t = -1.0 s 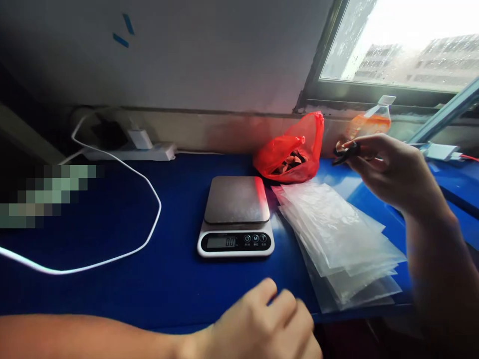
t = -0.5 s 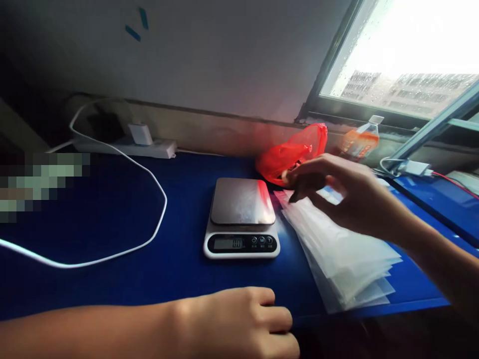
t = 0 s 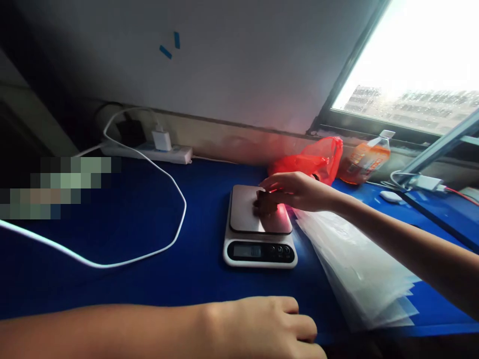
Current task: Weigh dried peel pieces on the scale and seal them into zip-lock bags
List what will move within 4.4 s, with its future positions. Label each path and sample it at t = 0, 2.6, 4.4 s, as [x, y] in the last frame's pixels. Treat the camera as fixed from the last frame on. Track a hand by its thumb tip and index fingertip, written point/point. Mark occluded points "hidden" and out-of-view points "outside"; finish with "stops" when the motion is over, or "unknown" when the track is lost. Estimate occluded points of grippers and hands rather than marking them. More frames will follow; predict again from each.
right hand: [270, 196]/[261, 192] [302, 177]/[300, 181] [336, 195]/[319, 198]

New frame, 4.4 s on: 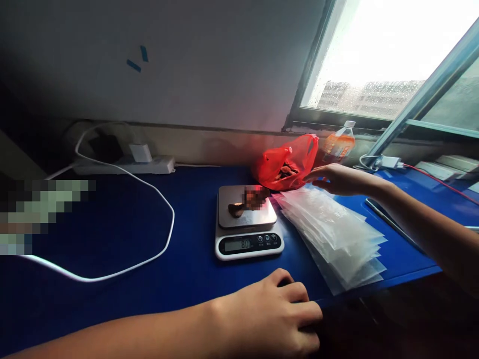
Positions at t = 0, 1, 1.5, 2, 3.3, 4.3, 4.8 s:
curled dried peel piece: [237, 209] hidden hidden hidden hidden [234, 208] [253, 173]
clear zip-lock bag: [323, 217] [182, 240] [180, 245] [201, 227] [159, 218] [192, 220] [194, 221]
left hand: [314, 347]/[305, 343] [200, 128]/[216, 145] [189, 200]/[161, 222] [219, 201]/[209, 213] unknown
right hand: [313, 184]/[300, 189] [287, 152]/[274, 146] [214, 210]/[211, 191] [214, 208]/[221, 194] [197, 234]/[195, 202] [240, 200]/[239, 205] [260, 177]/[256, 181]

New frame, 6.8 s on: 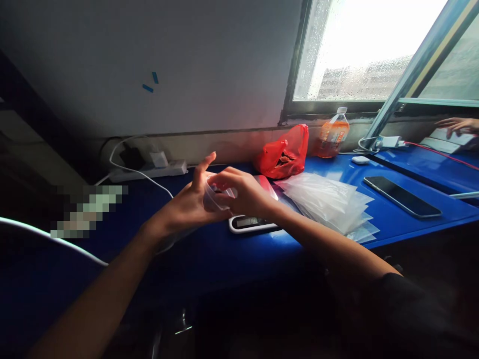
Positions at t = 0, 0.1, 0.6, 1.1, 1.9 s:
dark dried peel pieces: [231, 203] [228, 208] [202, 248] [228, 231] [233, 244]
curled dried peel piece: hidden hidden [185, 262] [210, 236] [210, 252]
clear zip-lock bag: [202, 209] [199, 204] [192, 221] [223, 206] [228, 226]
left hand: [231, 212]/[211, 152] [226, 208]/[200, 145] [169, 171]/[200, 141] [198, 172]/[200, 176] [213, 182]/[206, 186]
right hand: [217, 196]/[211, 192] [222, 181]/[218, 176] [222, 183]/[222, 180] [234, 175]/[233, 169] [214, 181]/[201, 171]

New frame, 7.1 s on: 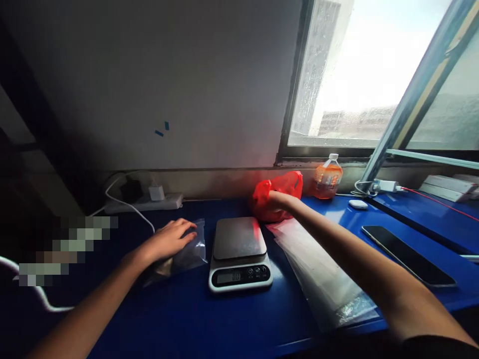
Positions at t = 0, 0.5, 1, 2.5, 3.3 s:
pale round dried peel piece: hidden hidden hidden [261, 217] [247, 224]

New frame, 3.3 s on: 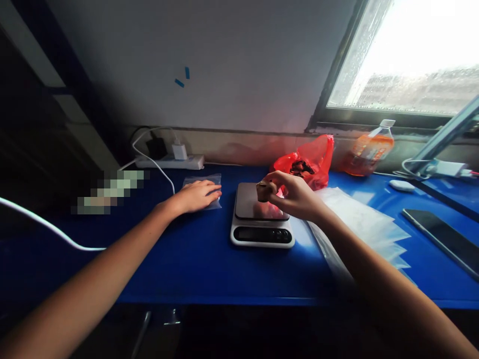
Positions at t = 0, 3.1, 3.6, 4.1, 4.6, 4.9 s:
right hand: [269, 196]/[265, 190] [316, 163]/[304, 164] [297, 170]/[296, 173] [310, 165]/[306, 169] [318, 168]/[319, 167] [317, 171]/[320, 171]

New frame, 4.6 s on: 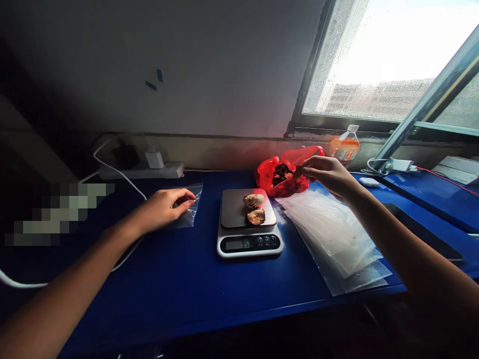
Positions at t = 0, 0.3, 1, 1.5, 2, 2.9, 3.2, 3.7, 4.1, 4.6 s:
narrow dried peel piece: [299, 172] [291, 173] [299, 161] [270, 193] [240, 213] stops
right hand: [299, 171]/[300, 170] [298, 175]/[301, 174] [300, 157]/[300, 154] [276, 192]/[272, 191] [244, 202]/[233, 203] [316, 171]/[312, 174] [308, 184]/[304, 185] [305, 198]/[296, 201] [304, 199]/[294, 201] [301, 197]/[294, 195]

